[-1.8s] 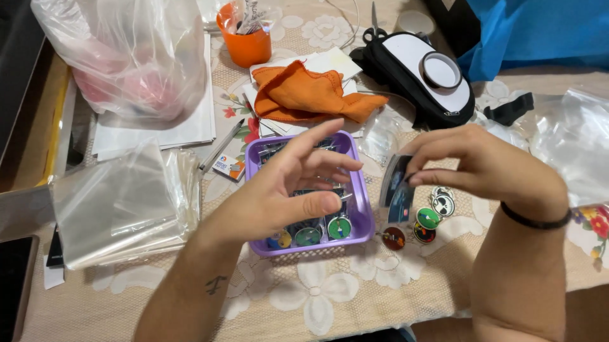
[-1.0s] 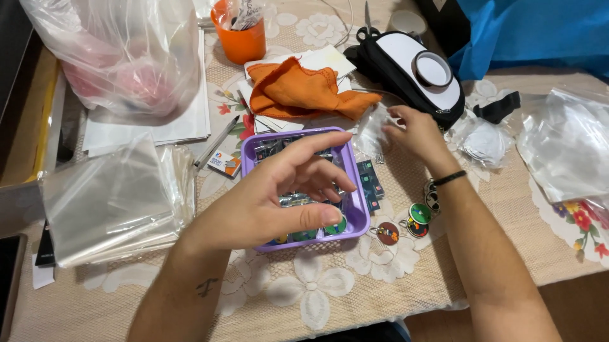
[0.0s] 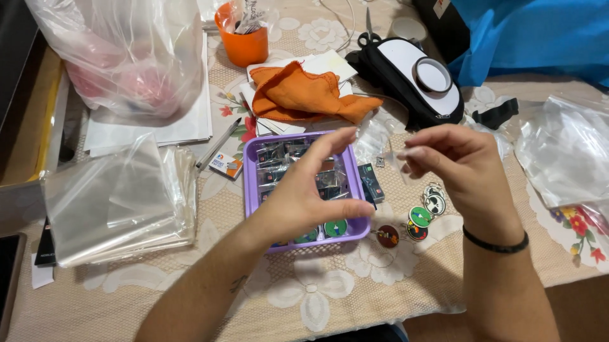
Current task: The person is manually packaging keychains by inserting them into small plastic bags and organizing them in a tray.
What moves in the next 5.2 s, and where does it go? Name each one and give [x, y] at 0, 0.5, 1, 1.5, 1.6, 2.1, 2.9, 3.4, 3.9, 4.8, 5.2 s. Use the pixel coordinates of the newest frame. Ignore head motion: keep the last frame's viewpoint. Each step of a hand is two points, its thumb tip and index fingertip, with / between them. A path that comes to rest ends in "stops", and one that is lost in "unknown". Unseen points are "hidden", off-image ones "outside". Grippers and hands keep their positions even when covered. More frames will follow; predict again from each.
small clear plastic bag: [392, 160] [382, 194] [339, 172] [333, 181] [333, 186] [341, 182] [313, 156] [317, 163] [322, 173] [332, 179] [334, 177]
round dark red keychain: [387, 236] [387, 236] [387, 236] [387, 236] [387, 236] [387, 236] [425, 194] [388, 199] [359, 195] [348, 170] [346, 169]
left hand: [371, 209]/[356, 131] [377, 212]/[379, 178] [320, 137]/[329, 131] [343, 164]/[337, 157] [346, 169]/[339, 159] [337, 162]/[346, 160] [344, 190]/[342, 184] [348, 201]/[346, 193] [352, 204]/[353, 187] [342, 181]/[345, 166] [340, 180]/[343, 173]
right hand: [412, 150]/[409, 142] [401, 179]/[394, 170] [365, 173]/[366, 172] [359, 189]/[358, 137] [353, 177]/[359, 149] [382, 188]/[389, 187] [429, 192]/[454, 189] [418, 223]/[448, 225] [371, 207]/[395, 207] [368, 168]/[370, 163] [372, 160]/[376, 162]

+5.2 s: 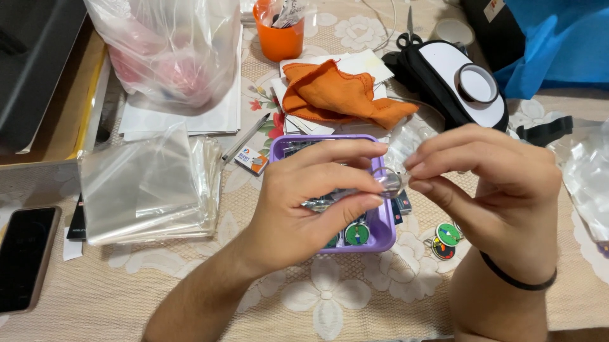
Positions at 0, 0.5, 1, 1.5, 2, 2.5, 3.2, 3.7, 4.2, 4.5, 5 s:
small clear plastic bag: [369, 192] [385, 214] [399, 191] [394, 165] [377, 171] [351, 187] [357, 203] [356, 197] [356, 200] [359, 204] [362, 220]
round dark red keychain: [386, 186] [382, 222] [391, 200] [398, 174] [369, 189] [343, 197] [350, 214] [347, 208] [349, 210] [348, 214] [353, 224]
dark printed card with white back: hidden hidden hidden hidden hidden hidden [399, 187] [411, 171] [423, 152] [439, 151] [438, 242]
left hand: [378, 196]/[382, 190] [379, 224]/[365, 220] [387, 229]/[379, 138] [383, 189]/[385, 152] [384, 200]/[396, 175] [351, 206]/[357, 183] [358, 222]/[367, 205] [357, 221]/[362, 203] [359, 222]/[365, 206] [355, 221]/[362, 203] [348, 232]/[364, 217]
right hand: [412, 177]/[417, 179] [422, 217]/[413, 220] [428, 162]/[446, 156] [417, 150]/[439, 139] [422, 134]/[425, 124] [388, 199]/[385, 185] [394, 188]/[397, 181] [430, 168]/[435, 158] [422, 158]/[426, 144] [422, 161]/[443, 142] [481, 260]/[481, 241]

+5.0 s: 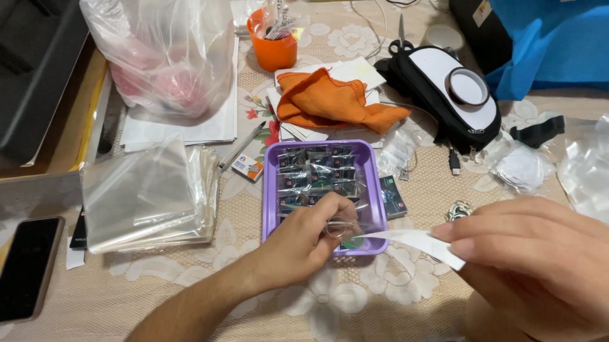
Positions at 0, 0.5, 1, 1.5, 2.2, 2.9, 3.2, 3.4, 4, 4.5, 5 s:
small clear plastic bag: [350, 224] [352, 236] [351, 236] [357, 231] [352, 231] [352, 233] [353, 234] [355, 234] [346, 200] [350, 196] [340, 190]
round dark red keychain: [340, 228] [340, 236] [339, 237] [344, 235] [335, 233] [334, 231] [336, 232] [337, 232] [335, 213] [349, 209] [336, 205]
dark printed card with white back: [417, 243] [399, 241] [366, 238] [368, 233] [360, 231] [359, 230] [353, 230] [351, 229] [340, 194] [351, 196] [340, 190]
left hand: [337, 236]/[352, 222] [337, 240]/[352, 227] [338, 245]/[352, 228] [346, 240]/[367, 220] [341, 238]/[363, 198] [333, 234]/[353, 216] [333, 232]/[352, 217] [336, 231]/[354, 216] [341, 220]/[342, 205] [337, 187]/[345, 188] [327, 172]/[334, 175]
right hand: [458, 260]/[456, 242] [448, 271]/[433, 249] [399, 247]/[391, 240] [388, 241]/[390, 234] [380, 237]/[383, 235] [379, 232]/[391, 234] [372, 239]/[378, 233] [377, 242]/[365, 227] [358, 233]/[361, 183] [370, 196]/[357, 188] [364, 184]/[361, 172]

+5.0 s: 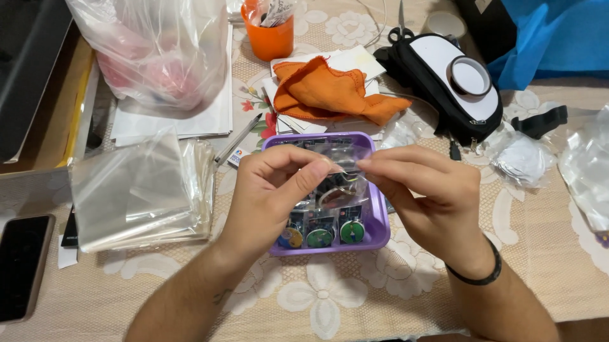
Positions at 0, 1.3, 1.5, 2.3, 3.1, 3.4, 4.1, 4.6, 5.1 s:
small clear plastic bag: [341, 184] [352, 213] stops
round dark red keychain: [336, 199] [351, 234] [349, 235] [354, 236] stops
dark printed card with white back: [341, 184] [352, 211] stops
left hand: [326, 166]/[334, 169] [347, 220]/[338, 219] [346, 222]/[336, 220] [317, 211]/[314, 205] [352, 252]/[362, 238] [351, 251]/[361, 236] [350, 255]/[361, 237] [350, 257]/[361, 236] [352, 256]/[366, 239]
right hand: [365, 178]/[363, 165] [364, 220]/[363, 215] [366, 222]/[364, 215] [376, 178]/[376, 172] [352, 192]/[353, 183] [359, 194]/[350, 183] [350, 209]/[355, 209] [355, 178]/[353, 164] [433, 174]/[437, 164]

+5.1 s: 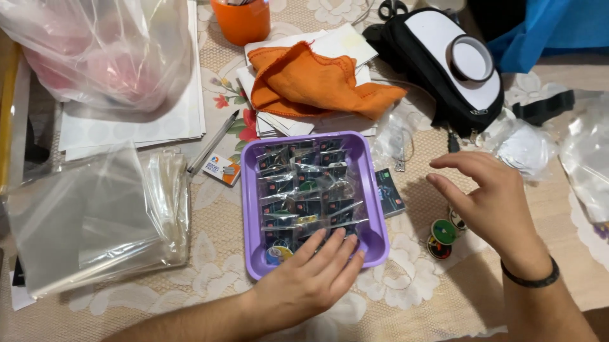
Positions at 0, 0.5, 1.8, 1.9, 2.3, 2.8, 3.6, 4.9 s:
small clear plastic bag: hidden [398, 134] [412, 140] [419, 147] [420, 128] [387, 132] [402, 145] [390, 226]
small clear plastic bag: hidden hidden hidden hidden [420, 146] [441, 124] [457, 122] hidden
left hand: [346, 277]/[359, 255] [345, 281]/[356, 254] [405, 201]/[400, 155] [430, 161]/[412, 124] [420, 115]/[424, 109] [368, 128]/[383, 136] [387, 130]/[384, 120] [381, 205]/[391, 186]
right hand: [430, 177]/[433, 165] [390, 149]/[407, 123] [439, 133]/[426, 151] [443, 136]/[420, 145] [442, 150]/[422, 113] [434, 140]/[431, 123] [432, 126]/[447, 115] [462, 205]/[457, 185]

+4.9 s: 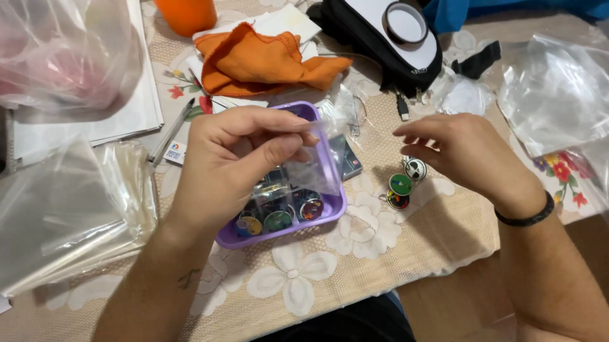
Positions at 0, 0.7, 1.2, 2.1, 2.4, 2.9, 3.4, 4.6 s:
small clear plastic bag: [312, 160] [302, 151] [293, 140] [313, 161] [298, 169] [304, 157] [302, 158] [321, 145]
round black and white keychain: [415, 168] [400, 146] [367, 112] [348, 171] [326, 163] [316, 152] [308, 161] [313, 168]
left hand: [301, 142]/[307, 123] [297, 135]/[308, 128] [288, 151]/[284, 145] [303, 179]/[303, 167] [302, 173]/[302, 157] [305, 159]/[306, 143] [304, 159]/[303, 137] [281, 149]/[282, 87]
right hand: [401, 152]/[395, 136] [409, 145]/[423, 156] [362, 123]/[372, 96] [353, 188]/[388, 161] [326, 185]/[342, 158] [340, 187]/[341, 129] [332, 152]/[326, 139] [361, 120]/[372, 122]

